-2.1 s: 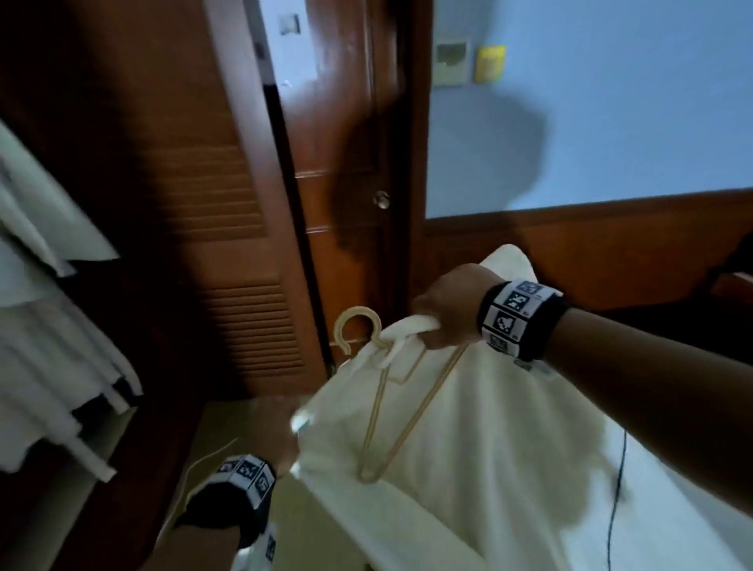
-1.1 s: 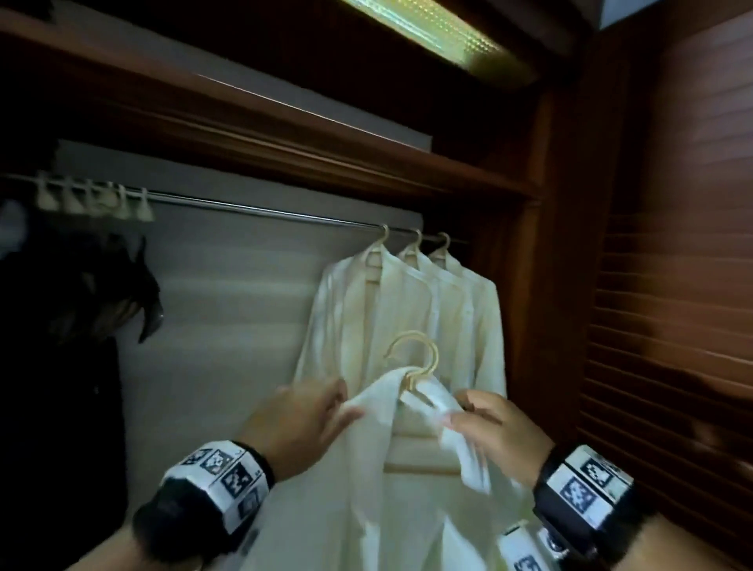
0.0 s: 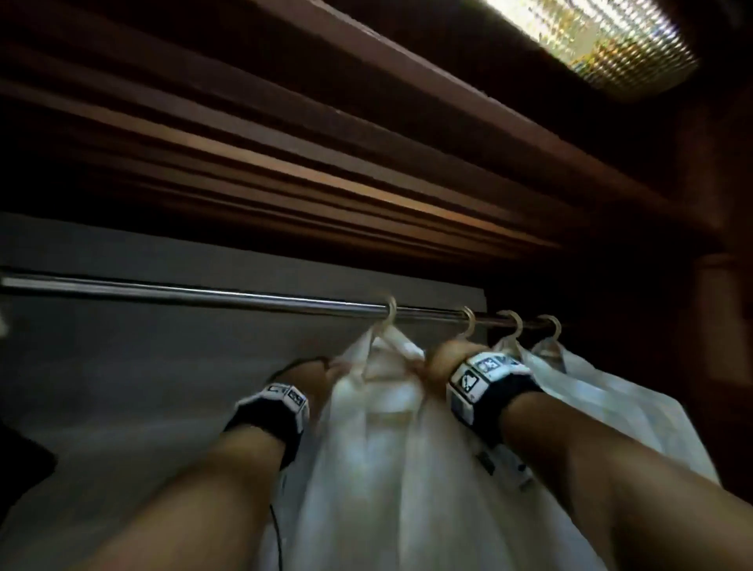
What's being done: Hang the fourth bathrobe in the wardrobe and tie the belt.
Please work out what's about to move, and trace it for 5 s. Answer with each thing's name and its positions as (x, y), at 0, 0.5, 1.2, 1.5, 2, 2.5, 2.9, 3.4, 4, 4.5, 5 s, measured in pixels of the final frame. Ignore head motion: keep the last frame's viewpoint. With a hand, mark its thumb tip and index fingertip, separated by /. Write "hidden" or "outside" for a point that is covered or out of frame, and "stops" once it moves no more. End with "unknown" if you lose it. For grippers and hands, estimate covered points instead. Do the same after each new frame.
white bathrobe: (388, 471) (372, 507) (364, 529) (337, 523) (351, 508) (351, 487) (346, 490) (351, 548) outside outside outside
beige plastic hanger: (388, 365) (375, 380) (364, 380) (351, 382) (357, 383) (361, 375) (354, 379) (354, 377) hidden hidden hidden
left hand: (345, 362)/(334, 371) (341, 372)/(314, 384) (332, 376)/(296, 380) (320, 378)/(285, 381) (329, 381)/(301, 388) (339, 331)/(332, 349) (324, 357)/(336, 347) outside outside outside outside
right hand: (409, 360)/(391, 331) (403, 384)/(413, 380) (421, 349)/(402, 321) (395, 389)/(388, 352) (363, 375)/(382, 376) (383, 345)/(379, 339) (362, 363)/(362, 337) outside outside outside outside

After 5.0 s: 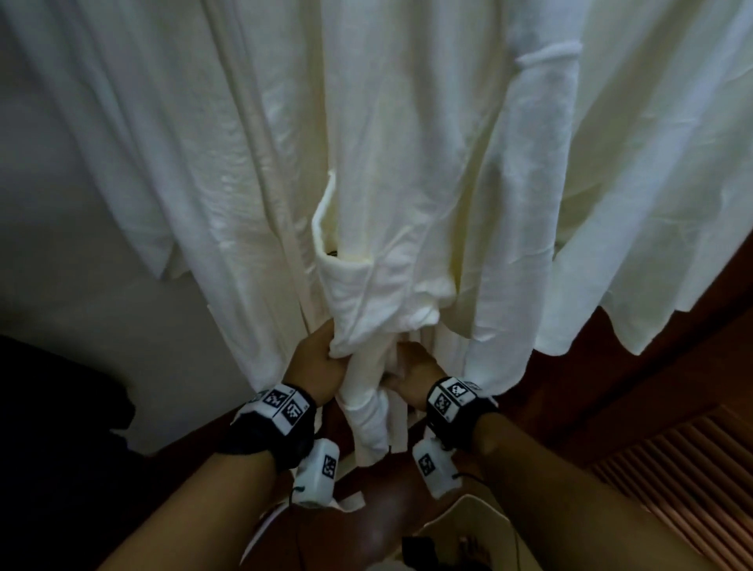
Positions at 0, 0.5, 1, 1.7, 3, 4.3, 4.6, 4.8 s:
white bathrobe: (341, 200) (347, 196) (359, 183) (311, 220) (360, 235) (316, 219) (310, 240) (332, 236)
white bathrobe belt: (398, 418) (400, 406) (413, 401) (283, 410) (435, 425) (299, 407) (274, 384) (241, 379)
left hand: (356, 336)/(357, 325) (355, 342)/(371, 332) (307, 294)/(293, 286) (292, 376)/(263, 353) (303, 387)/(286, 367) (264, 346)/(284, 342) (306, 385)/(304, 366) (240, 387)/(232, 386)
right hand: (373, 376)/(389, 350) (384, 412)/(381, 392) (384, 408)/(383, 415) (358, 396)/(356, 398) (454, 456)/(443, 464) (337, 383)/(343, 380) (348, 408)/(347, 417) (382, 377)/(387, 388)

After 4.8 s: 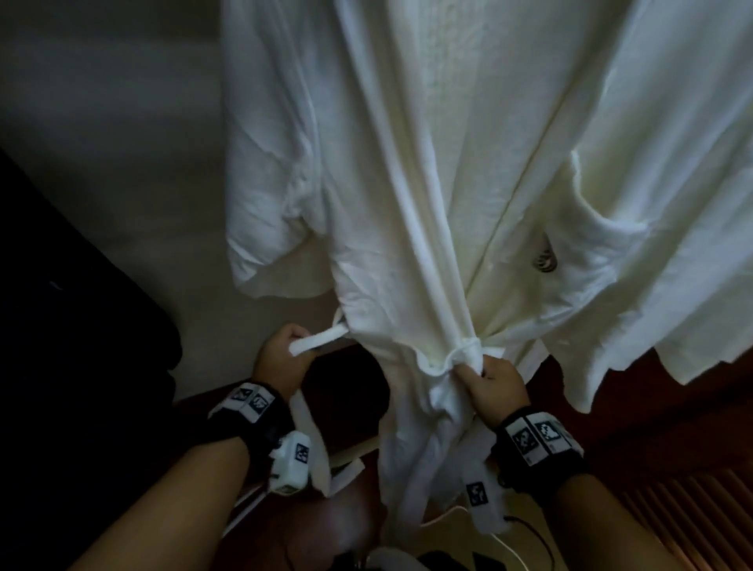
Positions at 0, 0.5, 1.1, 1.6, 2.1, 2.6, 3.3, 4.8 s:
white bathrobe: (435, 224) (445, 203) (442, 243) (501, 310) (465, 308) (454, 308) (409, 307) (410, 290)
white bathrobe belt: (320, 339) (269, 359) (318, 438) outside outside outside outside outside
left hand: (317, 347)/(311, 344) (214, 386)/(210, 389) (304, 465)/(276, 420) outside outside outside (379, 542)/(379, 544) (293, 561)/(309, 554)
right hand: (455, 363)/(459, 374) (453, 357)/(455, 362) (542, 512)/(508, 484) outside outside outside outside (726, 440)/(720, 386)

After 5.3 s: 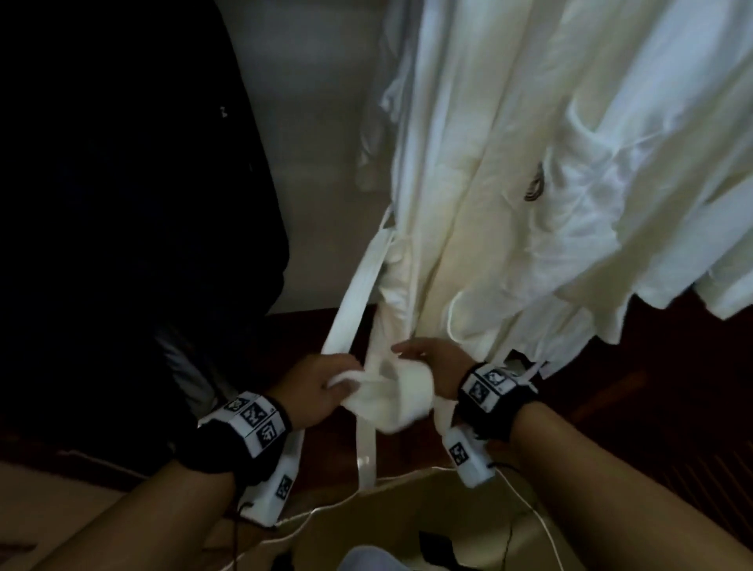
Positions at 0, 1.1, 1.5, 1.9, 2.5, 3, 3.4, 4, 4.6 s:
white bathrobe: (482, 188) (520, 159) (527, 167) (534, 140) (507, 131) (515, 127) (531, 117) outside outside
white bathrobe belt: (382, 391) (484, 298) (503, 277) (485, 196) (460, 221) (465, 216) (484, 217) hidden hidden
left hand: (357, 380)/(363, 386) (470, 291)/(471, 293) (479, 271)/(474, 270) (411, 176)/(403, 183) (448, 215)/(439, 208) (455, 197)/(439, 182) (423, 199)/(414, 201) outside outside
right hand: (409, 363)/(400, 354) (490, 311)/(487, 327) (530, 282)/(529, 307) (567, 216)/(562, 233) (518, 286)/(527, 285) (492, 232)/(490, 239) (544, 227)/(545, 243) outside outside

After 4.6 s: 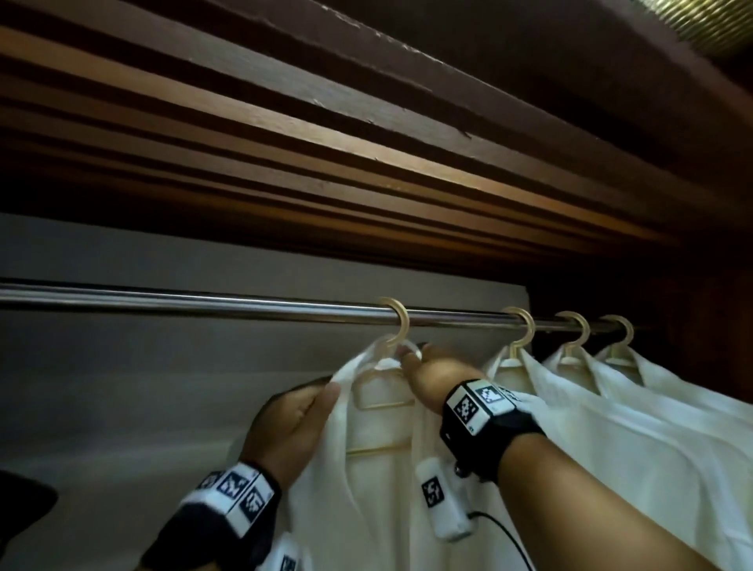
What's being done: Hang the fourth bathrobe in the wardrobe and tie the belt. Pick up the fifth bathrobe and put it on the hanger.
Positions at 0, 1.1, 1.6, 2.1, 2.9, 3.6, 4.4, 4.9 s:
white bathrobe: (371, 483) (382, 532) (469, 523) (508, 524) outside hidden hidden hidden
beige plastic hanger: (382, 398) (381, 405) (452, 396) (479, 394) (510, 456) hidden hidden hidden
left hand: (330, 383)/(340, 403) (362, 361)/(344, 388) (475, 330)/(458, 297) (490, 320)/(458, 319) outside unknown
right hand: (405, 339)/(415, 357) (419, 385)/(432, 399) (488, 405)/(491, 395) (578, 448)/(559, 428) outside unknown

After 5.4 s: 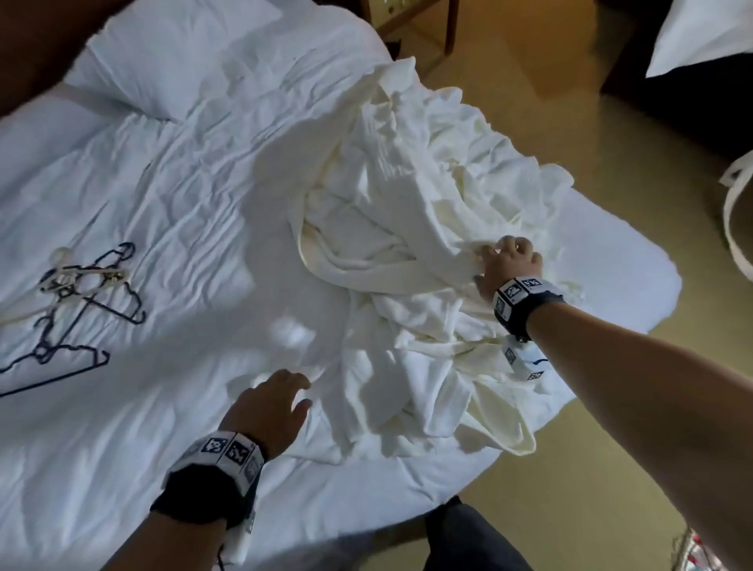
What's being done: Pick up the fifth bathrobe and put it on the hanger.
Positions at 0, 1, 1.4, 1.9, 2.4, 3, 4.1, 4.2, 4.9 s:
white bathrobe: (406, 224) (319, 327) (138, 466) (190, 419) (197, 430) (176, 440) (209, 401) (193, 413) (195, 461)
dark purple hanger: (49, 369) (49, 369) (49, 369) (49, 369) (49, 369) (65, 370) (12, 435) outside (79, 386)
left hand: (309, 399)/(311, 384) (134, 470)/(128, 472) outside outside outside (26, 514)/(40, 503) outside outside (108, 562)/(129, 550)
right hand: (478, 278)/(482, 249) (221, 484)/(243, 418) outside (64, 459)/(51, 447) (99, 395)/(106, 380) (99, 389)/(97, 360) (83, 505)/(100, 495) (53, 539)/(84, 521) (177, 495)/(141, 478)

